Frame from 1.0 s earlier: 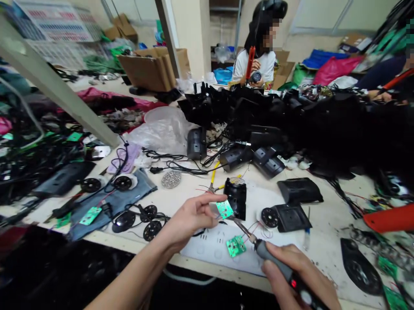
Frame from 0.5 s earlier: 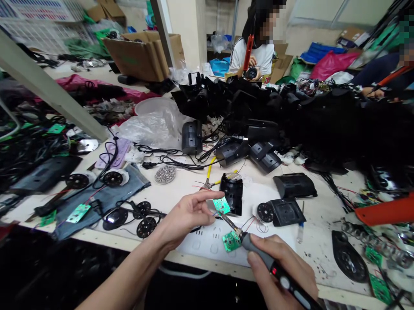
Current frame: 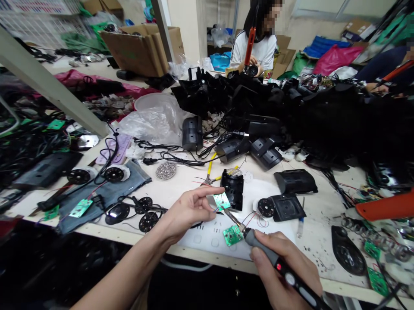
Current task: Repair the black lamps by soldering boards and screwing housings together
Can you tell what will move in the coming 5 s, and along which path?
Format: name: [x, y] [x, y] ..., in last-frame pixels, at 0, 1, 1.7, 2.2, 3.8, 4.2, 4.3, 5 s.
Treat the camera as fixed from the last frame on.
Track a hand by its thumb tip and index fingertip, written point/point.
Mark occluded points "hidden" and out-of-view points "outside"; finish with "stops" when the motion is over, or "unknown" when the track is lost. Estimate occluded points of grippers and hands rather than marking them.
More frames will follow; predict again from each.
grey and black soldering iron: [270, 257] [284, 252] [296, 262] [306, 270] hidden [252, 232] [257, 235] [277, 240]
small green circuit board with loose red wires: [221, 201] [217, 191] [206, 183] [199, 183] stops
black power cord with plug: hidden [189, 225] [179, 222] hidden [128, 235] [134, 226] [143, 218] [158, 211]
left hand: [218, 217]/[224, 191] [211, 210]/[218, 183] [207, 182]/[208, 178] [210, 205]/[210, 209] [216, 239]/[221, 219] [225, 227]/[218, 220] [228, 222]/[218, 219] [229, 231]/[221, 230]
right hand: [256, 247]/[253, 236] [270, 246]/[268, 237] unknown

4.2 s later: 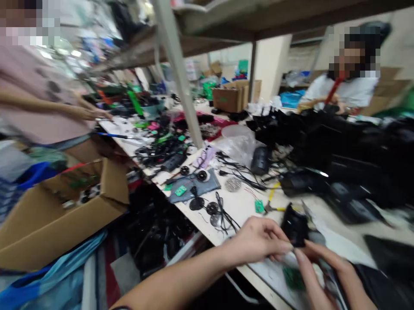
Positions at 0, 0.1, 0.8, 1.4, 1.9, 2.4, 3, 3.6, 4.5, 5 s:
grey and black soldering iron: [333, 282] [342, 288] outside outside [342, 306] outside outside outside outside outside
green circuit board wired to LED module: [293, 278] [293, 278] [293, 278] [292, 276] [320, 271] [338, 271] [392, 251] [386, 286] [354, 275] [353, 273]
flat black lamp base cover: [400, 295] [400, 295] [400, 295] [400, 295] [400, 295] [400, 295] [381, 286] [377, 284] [358, 276] [364, 278]
round black LED module: [359, 270] [359, 270] [359, 270] [359, 270] [359, 270] [355, 258] [354, 226] stops
black power cord with plug: [223, 214] [228, 211] [235, 211] [235, 216] [236, 216] [244, 214] [259, 216] [263, 218] [262, 217] [267, 219]
left hand: [304, 252]/[287, 246] [304, 252]/[286, 245] [299, 264]/[287, 260] [300, 271]/[291, 269] [308, 271]/[302, 273] [317, 268]/[310, 269] [355, 277]/[355, 290] [360, 284]/[360, 298] [350, 290]/[350, 302] [356, 270]/[346, 272]
right hand: [303, 254]/[307, 245] [310, 255]/[313, 247] [338, 266]/[339, 257] [299, 287]/[303, 270] [326, 285]/[317, 259] [366, 294]/[354, 269] outside outside [389, 287]/[383, 276] [392, 288]/[384, 276]

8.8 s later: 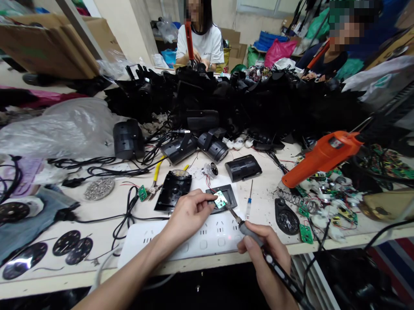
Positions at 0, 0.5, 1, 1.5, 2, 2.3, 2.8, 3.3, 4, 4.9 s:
grey and black soldering iron: [265, 253] [256, 244] [239, 227] [239, 227] [236, 223] [234, 221] [232, 219] [229, 215] [229, 218] [270, 244]
right hand: [247, 236]/[245, 226] [240, 227]/[237, 215] [231, 214]/[223, 201] [231, 213]/[222, 201] [228, 208]/[220, 197] [226, 209]/[218, 196] [224, 208]/[216, 194] [222, 202]/[215, 190] [221, 208]/[214, 193] [253, 230]/[245, 220]

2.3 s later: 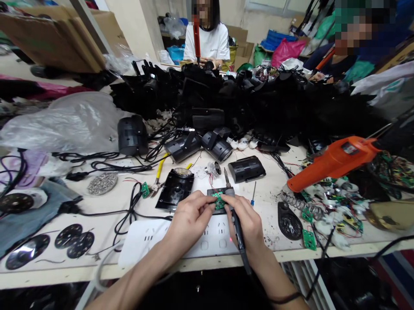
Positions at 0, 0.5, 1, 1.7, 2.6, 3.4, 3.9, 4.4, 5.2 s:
grey and black soldering iron: [237, 224] [235, 222] [231, 218] [229, 221] [273, 251] [269, 252] [264, 260] [325, 277] [354, 260]
left hand: [214, 204]/[218, 201] [212, 201]/[217, 200] [212, 203]/[216, 198] [210, 208]/[217, 203] [212, 207]/[216, 203] [212, 208]/[216, 202] [211, 208]/[216, 203] [213, 207]/[214, 202] [213, 213]/[217, 203]
right hand: [229, 210]/[221, 197] [226, 210]/[219, 195] [225, 204]/[218, 190] [224, 210]/[217, 194] [256, 234]/[248, 223] [248, 231]/[237, 230] [248, 245]/[240, 236] [301, 255]/[293, 243] [319, 241]/[329, 239]

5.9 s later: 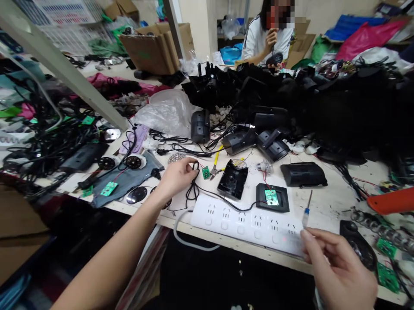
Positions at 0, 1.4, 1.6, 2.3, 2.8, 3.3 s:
black power cord with plug: [193, 183] [306, 200] [301, 198] [281, 204] [277, 204] [276, 205]
left hand: [199, 171]/[198, 164] [290, 210]/[282, 199] [281, 208]/[273, 198] [264, 209]/[257, 203] [262, 209]/[256, 202] [259, 207]/[253, 202]
right hand: [303, 233]/[308, 231] [312, 237]/[303, 234] [308, 233]/[299, 230] [299, 233]/[289, 226] [294, 231]/[290, 225] [293, 231]/[288, 228]

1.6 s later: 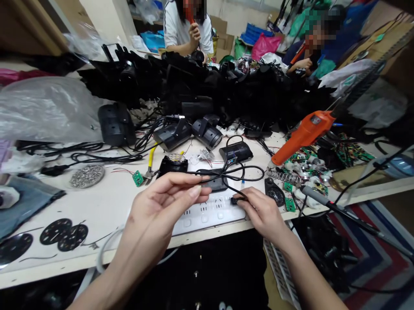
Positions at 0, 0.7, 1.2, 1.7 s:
black power cord with plug: [226, 174] [215, 185] [213, 186] [213, 188]
left hand: [202, 188]/[198, 182] [191, 195]/[189, 192] stops

